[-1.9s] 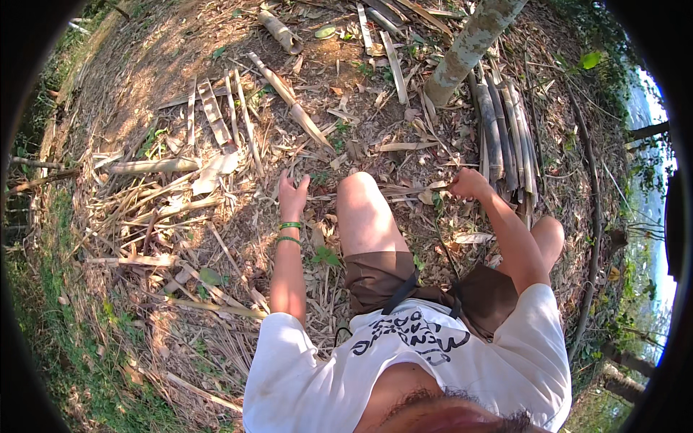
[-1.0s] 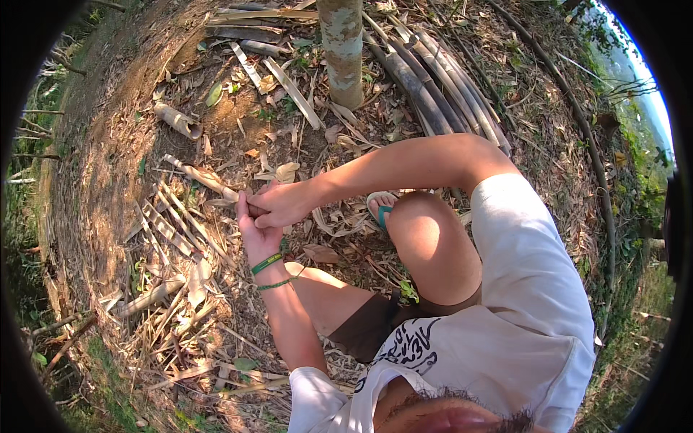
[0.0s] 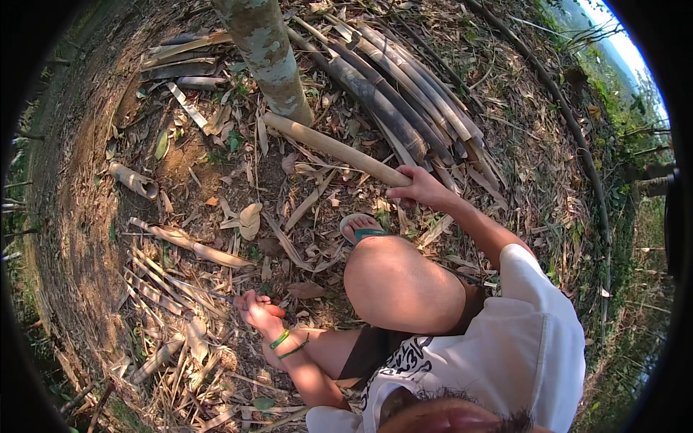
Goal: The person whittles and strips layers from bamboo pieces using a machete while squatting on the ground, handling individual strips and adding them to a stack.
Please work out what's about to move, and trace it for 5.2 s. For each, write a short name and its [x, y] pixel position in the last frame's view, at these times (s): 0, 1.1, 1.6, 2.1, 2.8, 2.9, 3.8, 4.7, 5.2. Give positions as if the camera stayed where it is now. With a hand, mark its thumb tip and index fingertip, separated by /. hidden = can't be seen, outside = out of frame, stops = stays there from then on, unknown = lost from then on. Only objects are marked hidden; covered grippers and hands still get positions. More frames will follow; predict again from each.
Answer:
machete with wooden handle: [238, 301] [248, 340] [262, 363] [242, 304] [249, 304] [250, 303] [218, 408] [179, 429] [163, 396]
short pale split bamboo piece: [338, 149] [405, 77] [405, 77] [405, 77] hidden hidden hidden hidden hidden
bamboo pole with peeling sheath: [189, 245] [189, 245] [193, 236] [384, 139] [419, 102] [410, 94] hidden hidden hidden
left hand: [250, 293]/[250, 296] [271, 332]/[271, 333] [284, 355]/[284, 356] [267, 300]/[268, 299] [270, 295]/[277, 302] [271, 296]/[278, 302] [243, 391]/[242, 390] [181, 416]/[183, 413] [159, 386]/[161, 384]
right hand: [387, 193]/[389, 183] [254, 241]/[251, 227] [251, 242]/[251, 229] [466, 228]/[473, 215] [464, 175]/[474, 159] [448, 151]/[455, 133] [227, 247]/[228, 237] [179, 302]/[177, 269] [182, 304]/[167, 275]

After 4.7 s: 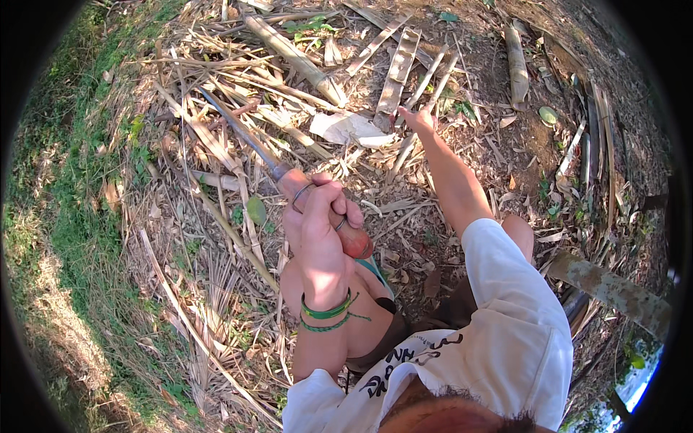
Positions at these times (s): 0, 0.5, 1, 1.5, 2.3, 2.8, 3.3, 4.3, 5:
machete with wooden handle: [271, 165] [283, 95] [257, 90] [196, 143] [191, 175] [196, 172] [196, 177] [217, 127] [381, 56]
wide split bamboo with ridged nodes: [398, 71] [389, 72] [396, 60] [306, 20] [359, 13] [382, 25] [330, 39] outside [625, 253]
long weathered split bamboo: [388, 29] [388, 29] [388, 29] [388, 29] [388, 29] [361, 23] [302, 33] outside [598, 158]
thin bamboo stick: [430, 105] [430, 105] [372, 115] [265, 71] [330, 40] [330, 40] [330, 40] [330, 40] hidden
thin pale bamboo stick: [426, 80] [426, 80] [426, 80] [426, 80] [426, 80] [426, 80] [334, 115] [329, 59] hidden
left hand: [324, 185]/[323, 182] [324, 101]/[324, 102] [291, 95]/[288, 99] [228, 140]/[228, 144] [225, 178]/[221, 180] [229, 178]/[224, 179] [228, 181]/[224, 184] [258, 128]/[256, 127] [400, 86]/[397, 97]
right hand: [389, 111]/[424, 110] [378, 107]/[416, 95] [376, 88]/[405, 83] [291, 47]/[315, 38] [348, 32]/[372, 26] [368, 40]/[382, 44] [319, 55]/[322, 54] [316, 4]/outside [567, 284]/[578, 277]

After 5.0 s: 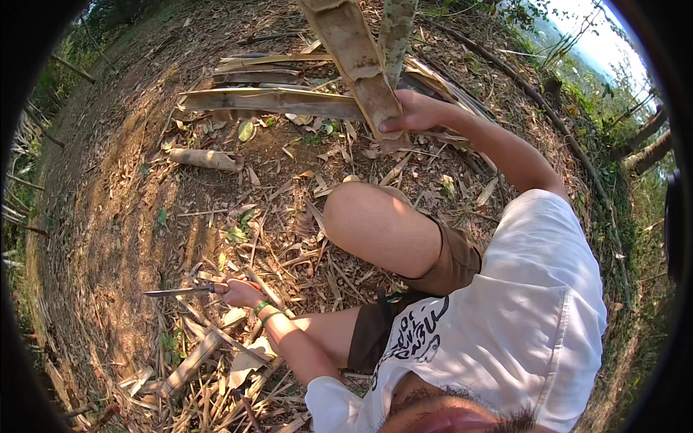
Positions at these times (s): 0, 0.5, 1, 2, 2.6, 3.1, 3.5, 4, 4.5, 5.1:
machete with wooden handle: [200, 289] [182, 289] [196, 215] [224, 202] [231, 195] [220, 167] [211, 113] [225, 121] [214, 132] [241, 126]
bamboo pole with peeling sheath: hidden [416, 127] [416, 127] [416, 127] [416, 127] [416, 127] [405, 110] [438, 90] hidden hidden
wide split bamboo with ridged nodes: [354, 63] [540, 107] [463, 103] [452, 94] [452, 94] [452, 94] [452, 94] [452, 94] [452, 94] hidden
long weathered split bamboo: [273, 103] [495, 92] [451, 107] [404, 106] [444, 75] [439, 63] [452, 69] stops
left hand: [227, 276]/[237, 279] [207, 277]/[213, 285] [210, 215]/[212, 221] [239, 207]/[245, 212] [247, 204]/[250, 208] [236, 174]/[237, 179] [225, 132]/[225, 136] [236, 142]/[237, 145] [239, 146]/[235, 150] [252, 139]/[241, 145]
right hand: [387, 130]/[382, 113] [524, 152]/[527, 147] [469, 104]/[466, 103] [398, 149]/[406, 145] [450, 105]/[454, 90] [447, 112]/[446, 98] [431, 146]/[433, 139] [468, 116]/[472, 106] [422, 83]/[425, 82] [293, 120]/[298, 114]

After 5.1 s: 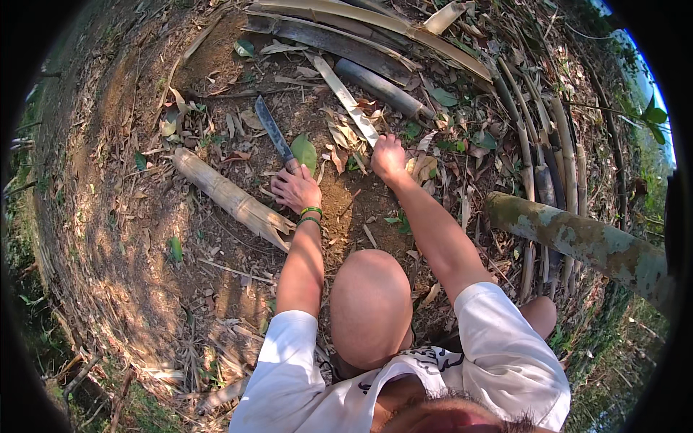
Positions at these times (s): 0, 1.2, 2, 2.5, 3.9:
machete with wooden handle: [279, 141] [253, 138] [269, 142] [267, 147] [254, 139]
flat whitish bamboo slat: [346, 100] [587, 234] hidden hidden hidden
long curved yellowish bamboo strip: [384, 24] [384, 24] [384, 24] [362, 24] [568, 297]
left hand: [298, 170]/[279, 177] [282, 162]/[255, 153] [294, 160]/[267, 167] [291, 164]/[266, 174] [275, 150]/[248, 158]
right hand: [368, 154]/[378, 143] [572, 267]/[582, 263] [448, 204]/[451, 188] [432, 71]/[436, 48] [544, 374]/[554, 365]

